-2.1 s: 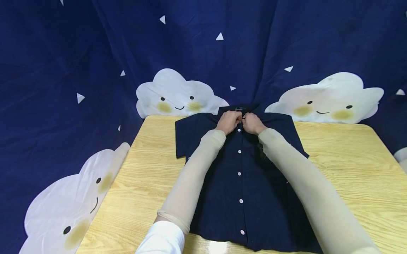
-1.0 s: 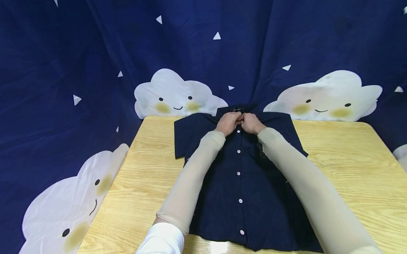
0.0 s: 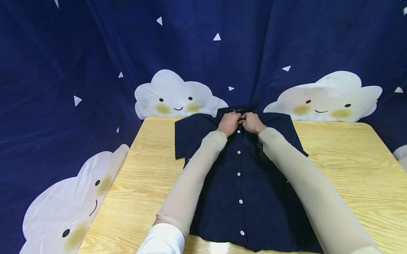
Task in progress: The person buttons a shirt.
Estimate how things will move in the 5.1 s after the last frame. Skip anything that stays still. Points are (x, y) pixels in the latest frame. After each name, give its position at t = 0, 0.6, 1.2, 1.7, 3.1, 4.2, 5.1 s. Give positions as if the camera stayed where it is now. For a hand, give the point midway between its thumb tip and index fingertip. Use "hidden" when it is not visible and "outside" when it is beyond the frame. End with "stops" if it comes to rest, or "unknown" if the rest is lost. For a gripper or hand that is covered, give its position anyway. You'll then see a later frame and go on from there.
left hand: (241, 120) (241, 119) (240, 122) (241, 122) (242, 119) (228, 116) (234, 127)

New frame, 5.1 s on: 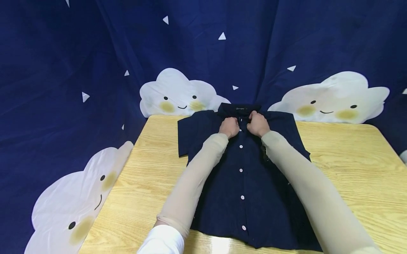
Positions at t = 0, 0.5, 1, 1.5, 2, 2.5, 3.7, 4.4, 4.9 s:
right hand: (251, 121) (250, 133) (248, 133) (249, 132) (248, 134) (250, 131) (244, 131) stops

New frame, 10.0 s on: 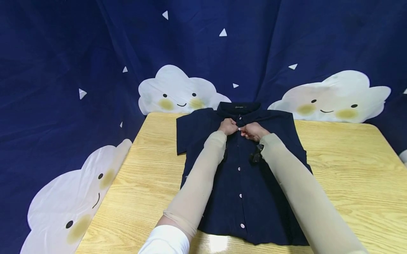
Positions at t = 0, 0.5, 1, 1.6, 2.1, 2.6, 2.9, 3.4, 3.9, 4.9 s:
left hand: (238, 127) (237, 124) (236, 122) (236, 128) (237, 139) (239, 142) (240, 146) (241, 150) stops
right hand: (242, 130) (241, 131) (241, 123) (243, 125) (243, 135) (241, 143) (243, 146) (245, 151) stops

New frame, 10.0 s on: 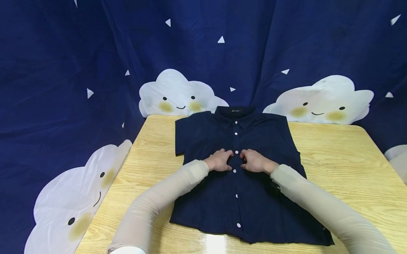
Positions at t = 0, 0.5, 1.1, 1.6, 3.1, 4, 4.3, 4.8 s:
left hand: (235, 162) (232, 169) (235, 174) stops
right hand: (243, 162) (245, 168) (241, 179) (246, 175) (244, 175) (243, 174) stops

